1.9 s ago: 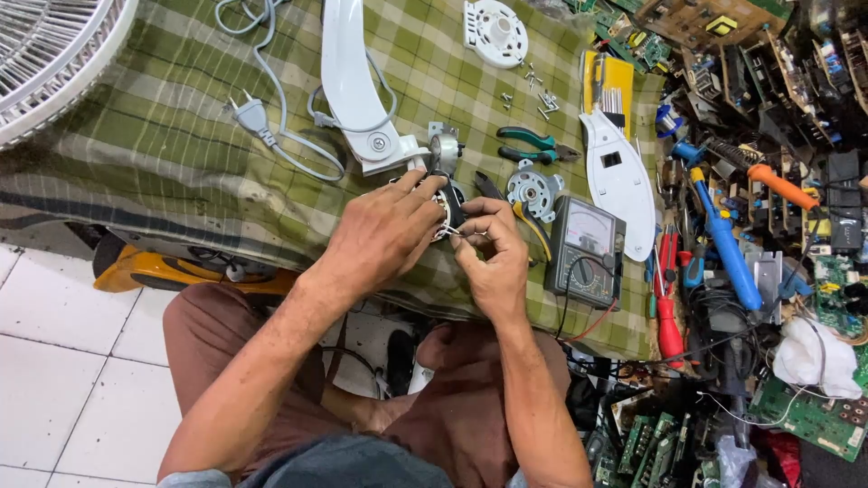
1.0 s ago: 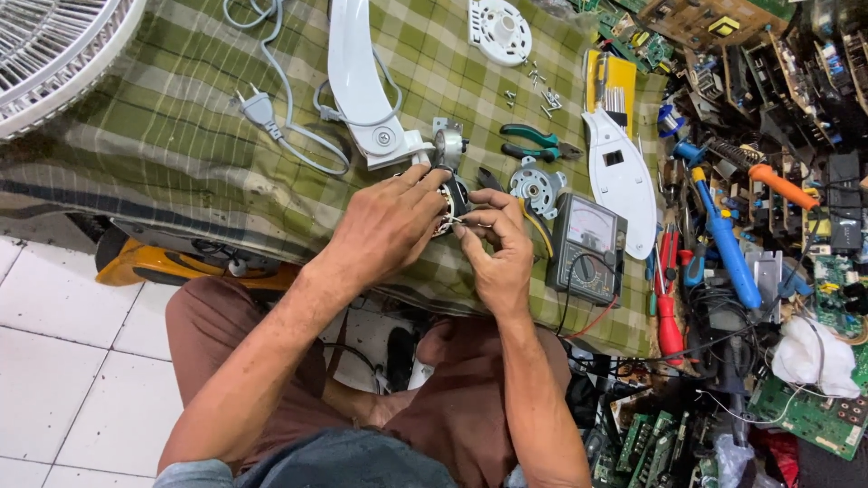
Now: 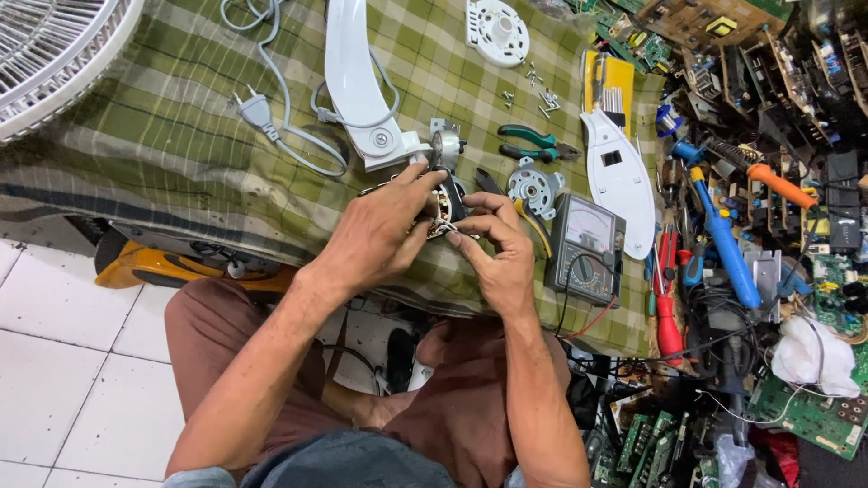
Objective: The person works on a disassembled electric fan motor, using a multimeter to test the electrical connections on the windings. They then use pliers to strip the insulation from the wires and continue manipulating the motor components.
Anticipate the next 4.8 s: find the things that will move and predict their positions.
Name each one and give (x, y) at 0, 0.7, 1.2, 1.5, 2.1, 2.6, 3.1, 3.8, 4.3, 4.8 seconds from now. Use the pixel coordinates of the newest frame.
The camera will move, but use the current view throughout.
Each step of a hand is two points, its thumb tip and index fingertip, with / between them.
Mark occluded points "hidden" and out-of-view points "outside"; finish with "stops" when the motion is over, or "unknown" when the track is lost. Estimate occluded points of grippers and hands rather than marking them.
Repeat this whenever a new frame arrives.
left hand: (426, 223)/(441, 186) (465, 231)/(454, 228) (416, 235)/(413, 229) (410, 225)/(404, 215) (416, 244)/(416, 238) (410, 241)/(403, 224) (412, 235)/(403, 210) (416, 246)/(407, 224) (416, 239)/(402, 207) (417, 228)/(408, 192)
right hand: (449, 233)/(453, 226) (460, 227)/(462, 222) (459, 225)/(464, 221) (460, 225)/(464, 221) (459, 226)/(464, 222) (459, 225)/(464, 221) (461, 225)/(465, 221) (460, 224)/(465, 221) (449, 227)/(465, 223) (452, 214)/(465, 225)

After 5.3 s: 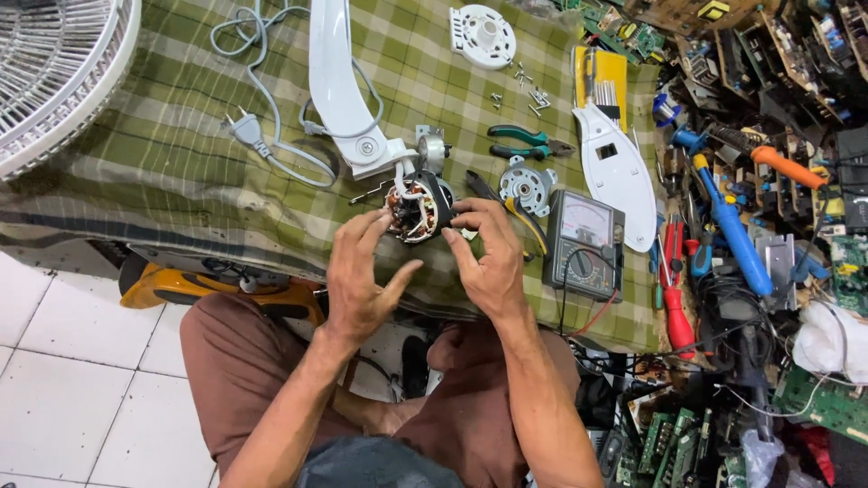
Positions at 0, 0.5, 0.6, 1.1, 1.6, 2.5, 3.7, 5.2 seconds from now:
fan motor with attached white neck: (419, 207) (426, 204) (428, 204) (438, 178) (428, 183) (436, 175) stops
red multimeter probe: hidden hidden hidden hidden hidden (401, 340) (384, 253) (372, 250)
black multimeter probe: hidden hidden hidden hidden hidden hidden (482, 226) (502, 180)
left hand: (421, 260)/(389, 216) (426, 244)/(395, 190) (427, 245)/(397, 187) (432, 219)/(407, 159) (429, 215)/(402, 163) (433, 218)/(404, 150) (414, 255)/(419, 244) (411, 226)/(433, 225)
right hand: (447, 226)/(454, 226) (572, 257)/(577, 251) (625, 292)/(626, 286) (574, 341)/(580, 342) (591, 322)/(592, 328) (435, 329)/(422, 344) (522, 207)/(487, 214) (479, 216)/(481, 194)

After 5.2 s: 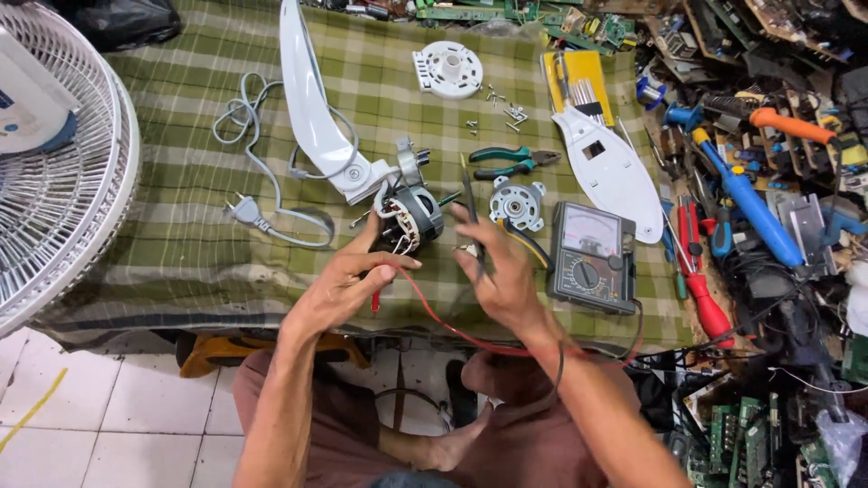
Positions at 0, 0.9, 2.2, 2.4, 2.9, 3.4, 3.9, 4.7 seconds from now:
fan motor with attached white neck: (411, 217) (422, 214) (422, 215) (424, 215) stops
red multimeter probe: (376, 293) (348, 297) (372, 269) (377, 268) (391, 259) stops
black multimeter probe: (471, 210) (459, 209) (460, 207) (460, 208) (502, 210) (504, 223) (488, 266) (481, 270)
left hand: (394, 270)/(416, 264) (368, 273)/(363, 261) (407, 255)/(408, 213) (408, 248)/(412, 219) (422, 248)/(413, 221) (413, 238)/(418, 230) (415, 235)/(416, 223) (418, 249)/(420, 234)
right hand: (456, 248)/(454, 227) (436, 207)/(435, 191) (436, 206)/(437, 186) (436, 207)/(437, 186) (497, 205)/(499, 199) (503, 216)/(479, 211) (454, 252)/(454, 243) (446, 251)/(445, 243)

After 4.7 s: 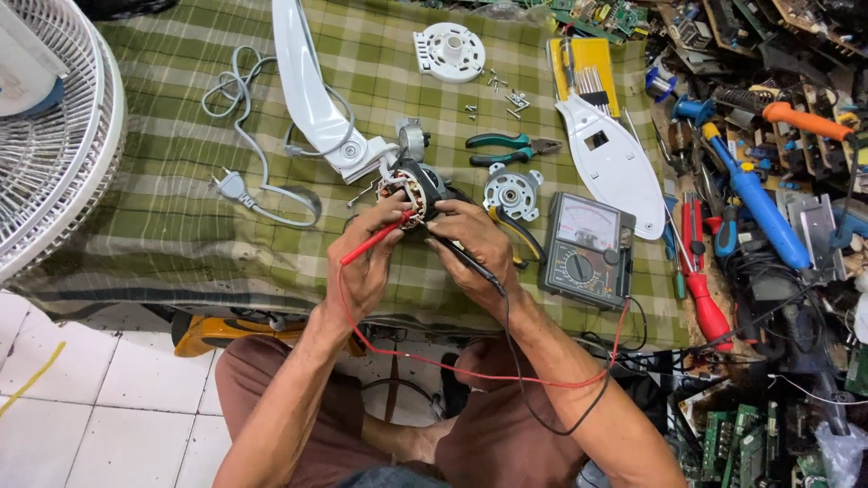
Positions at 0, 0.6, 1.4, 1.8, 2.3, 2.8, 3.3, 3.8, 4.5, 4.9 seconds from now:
fan motor with attached white neck: (412, 194) (413, 192) (414, 190) (414, 191) (401, 187) (407, 195) (410, 194) (406, 196) (402, 196) (395, 193)
red multimeter probe: (374, 239) (388, 239) (388, 240) (378, 235) (380, 235) (637, 288) hidden hidden hidden hidden
black multimeter probe: (465, 256) (466, 254) (465, 253) (469, 253) (453, 281) (669, 358) hidden hidden hidden hidden
yellow-handled pliers: (515, 232) (515, 232) (515, 232) (515, 232) (515, 232) (515, 232) (515, 232) (475, 228) (504, 245) (517, 252)
left hand: (399, 230)/(401, 215) (411, 232)/(414, 218) (416, 229)/(419, 216) (402, 225)/(409, 211) (409, 226)/(411, 206) (379, 217)/(386, 189) (368, 220)/(380, 193) (366, 227)/(389, 198) (383, 227)/(387, 195) (388, 222)/(388, 194)
right hand: (429, 235)/(428, 226) (430, 235)/(429, 226) (432, 233)/(429, 224) (432, 234)/(432, 224) (419, 248)/(410, 205) (630, 299)/(640, 284) (572, 454)/(582, 477) (502, 248)/(500, 231) (433, 232)/(427, 187) (413, 219)/(410, 200)

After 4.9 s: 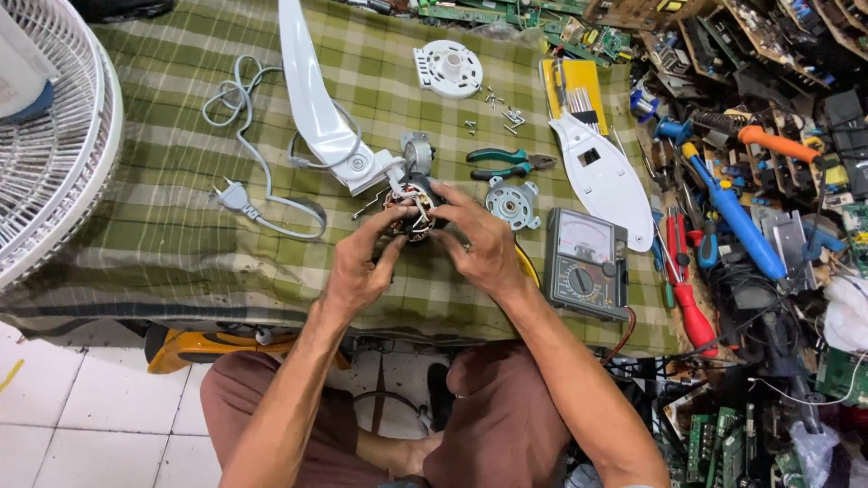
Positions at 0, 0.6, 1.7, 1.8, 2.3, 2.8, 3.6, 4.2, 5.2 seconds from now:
left hand: (403, 236)/(406, 208) (393, 227)/(388, 211) (394, 195)/(379, 180) (388, 185)/(386, 179) (409, 183)/(405, 181) (394, 200)/(396, 183) stops
right hand: (427, 233)/(426, 215) (432, 225)/(434, 203) (457, 172)/(446, 164) (457, 168)/(445, 162) (453, 174)/(445, 170) (455, 200)/(448, 198) (433, 211)/(429, 207) (446, 224)/(443, 221) (446, 226)/(443, 223)

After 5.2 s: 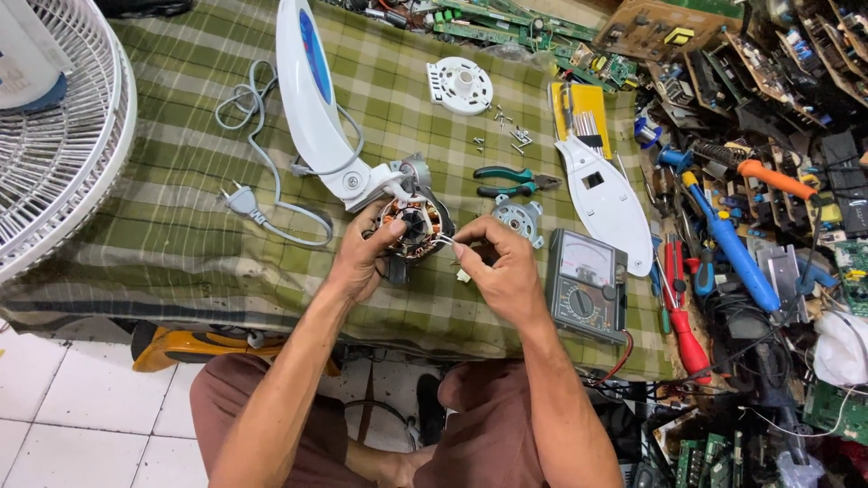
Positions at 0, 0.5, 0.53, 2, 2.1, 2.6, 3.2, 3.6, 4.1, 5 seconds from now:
right hand: (455, 242)/(452, 240) (465, 234)/(455, 233) (465, 234)/(455, 234) (464, 236)/(454, 231) (457, 245)/(452, 228) (459, 232)/(451, 225) (454, 229)/(449, 223) (453, 231)/(446, 227) (452, 240)/(443, 247) (445, 242)/(444, 244)

